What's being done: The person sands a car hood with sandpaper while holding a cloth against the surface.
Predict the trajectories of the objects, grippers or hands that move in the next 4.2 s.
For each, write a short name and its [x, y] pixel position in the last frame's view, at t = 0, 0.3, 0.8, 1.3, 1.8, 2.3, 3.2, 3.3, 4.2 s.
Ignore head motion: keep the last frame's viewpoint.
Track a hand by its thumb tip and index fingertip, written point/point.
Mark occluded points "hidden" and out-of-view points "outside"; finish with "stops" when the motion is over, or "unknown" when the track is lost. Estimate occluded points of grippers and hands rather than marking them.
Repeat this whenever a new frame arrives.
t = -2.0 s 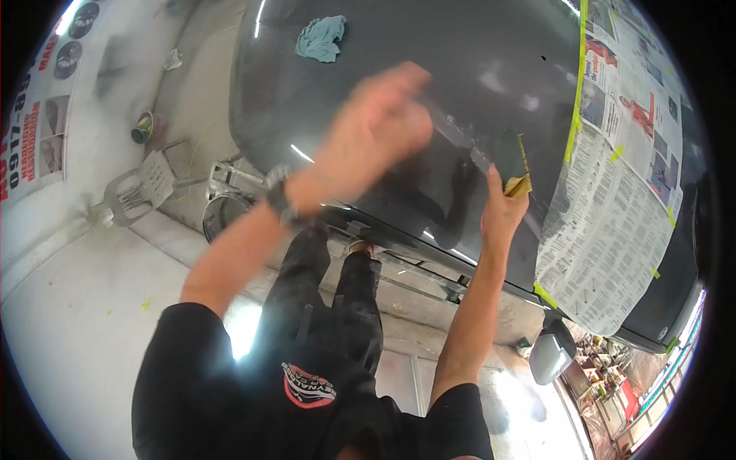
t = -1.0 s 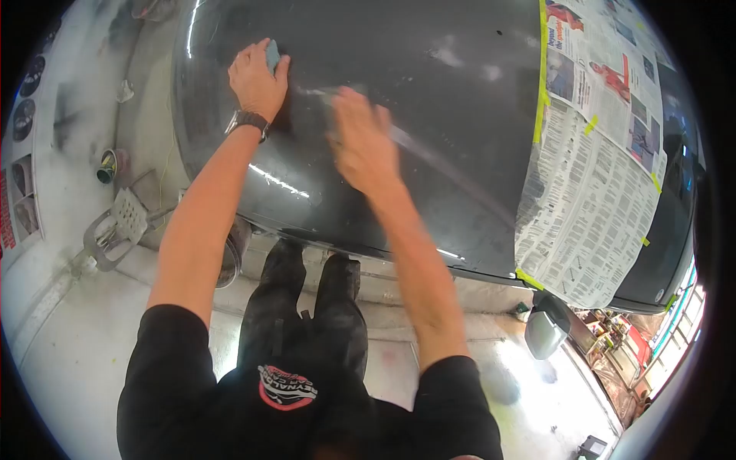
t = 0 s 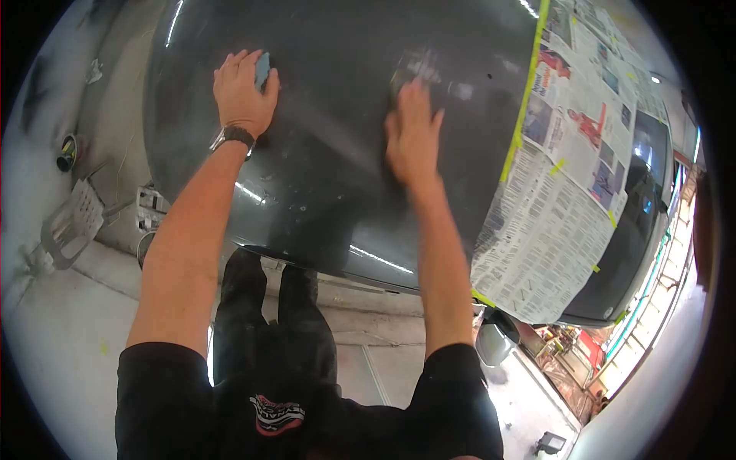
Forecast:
light blue cloth: [262, 70] [261, 69] [262, 65] [262, 62] [260, 59] [259, 56] [251, 54] stops
folded gray and yellow sandpaper: [405, 90] [437, 82] [454, 49] [445, 42] [450, 16] outside [387, 7] outside outside
right hand: [387, 114]/[403, 86] [430, 90]/[432, 71] [447, 56]/[456, 37] [433, 52]/[445, 32] [433, 25]/[452, 9] [413, 10]/outside [383, 23]/[387, 1] outside outside

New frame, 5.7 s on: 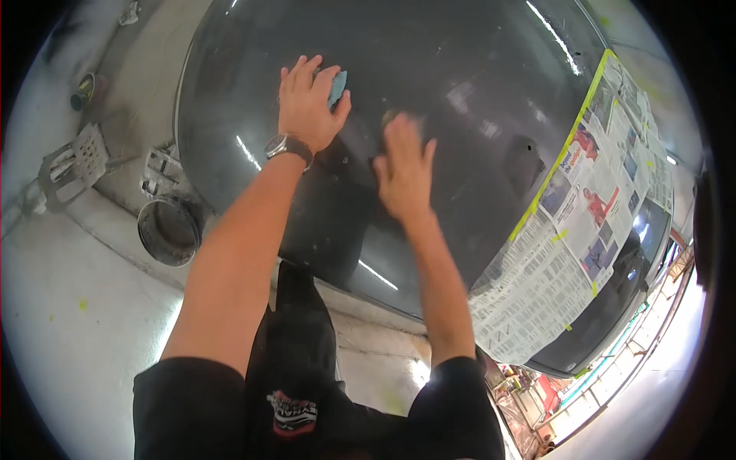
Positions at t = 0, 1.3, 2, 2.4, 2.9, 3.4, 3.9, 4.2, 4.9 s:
folded gray and yellow sandpaper: [396, 128] [441, 125] [495, 120] [472, 164] [464, 186] [465, 212] [491, 190] [507, 173] [529, 148]
right hand: [381, 157]/[393, 124] [418, 149]/[438, 118] [470, 134]/[494, 112] [449, 167]/[477, 145] [440, 187]/[475, 170] [439, 217]/[468, 206] [473, 190]/[494, 185] [492, 169]/[512, 163] [519, 156]/[532, 144]

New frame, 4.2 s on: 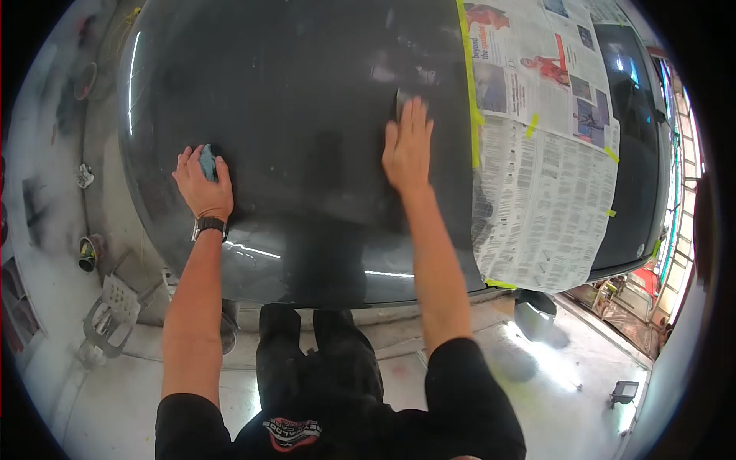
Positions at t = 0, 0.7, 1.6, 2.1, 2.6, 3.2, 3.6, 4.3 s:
folded gray and yellow sandpaper: [408, 109] [420, 68] [395, 214] [410, 229] [420, 228] [388, 139] [399, 120] [401, 154]
right hand: [389, 117]/[408, 96] [415, 83]/[420, 62] [386, 237]/[392, 205] [390, 251]/[406, 224] [386, 238]/[413, 219] [357, 163]/[388, 144] [365, 120]/[398, 108] [377, 173]/[401, 147]

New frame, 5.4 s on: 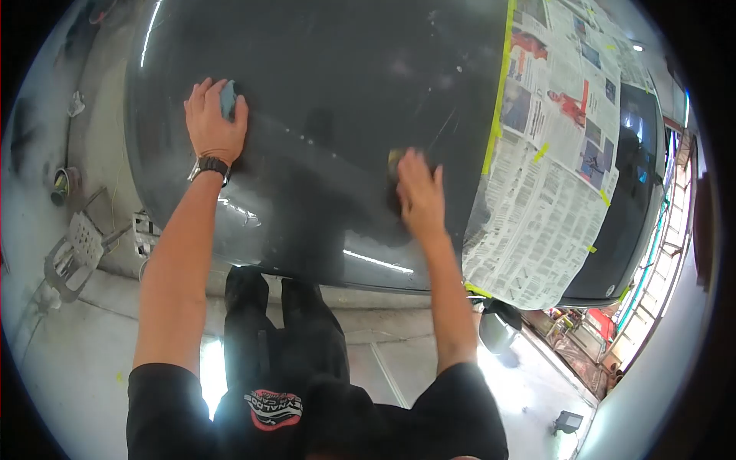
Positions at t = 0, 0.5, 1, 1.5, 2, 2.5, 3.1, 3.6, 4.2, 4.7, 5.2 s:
folded gray and yellow sandpaper: [403, 167] [396, 138] [380, 124] [401, 107] [421, 100] [402, 98] [400, 42] [362, 33] [310, 158] [297, 101] outside
right hand: [399, 183]/[403, 157] [391, 168]/[397, 132] [379, 155]/[382, 121] [389, 140]/[405, 101] [405, 127]/[424, 92] [393, 129]/[406, 90] [386, 65]/[402, 33] [357, 55]/[360, 28] [300, 192]/[307, 155] [297, 139]/[295, 102] [331, 11]/outside

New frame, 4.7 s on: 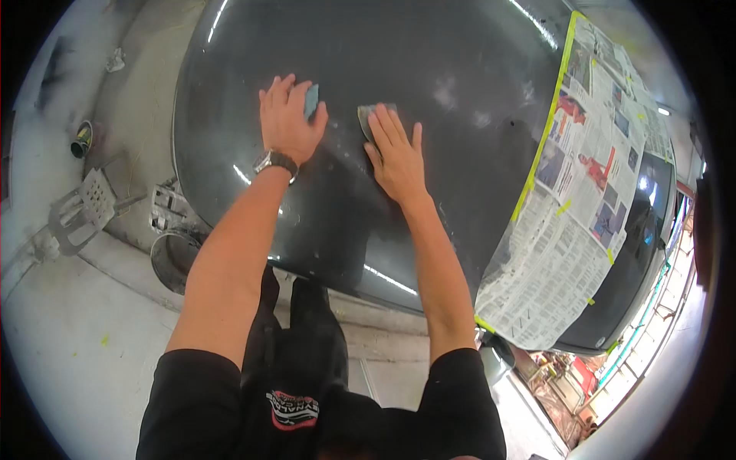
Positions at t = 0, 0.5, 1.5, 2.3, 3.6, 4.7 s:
folded gray and yellow sandpaper: [375, 122] [441, 24] outside [421, 120] [430, 66] [418, 227]
right hand: [367, 158]/[373, 123] [416, 43]/[436, 22] outside [416, 131]/[427, 97] [412, 82]/[428, 59] [394, 236]/[428, 225]

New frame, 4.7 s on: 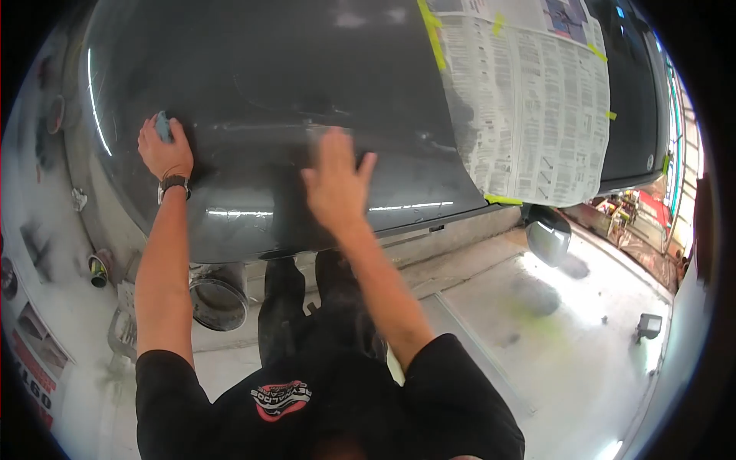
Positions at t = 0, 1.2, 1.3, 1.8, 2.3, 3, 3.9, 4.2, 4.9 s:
folded gray and yellow sandpaper: [329, 145] [379, 49] [385, 61] [421, 103] [427, 116] [413, 144] [444, 156] [443, 152] [428, 154]
right hand: [311, 169]/[339, 136] [351, 62]/[381, 43] [360, 73]/[388, 51] [394, 113]/[422, 97] [399, 107]/[432, 100] [381, 156]/[415, 141] [420, 161]/[450, 155] [417, 148]/[448, 147] [400, 163]/[435, 152]

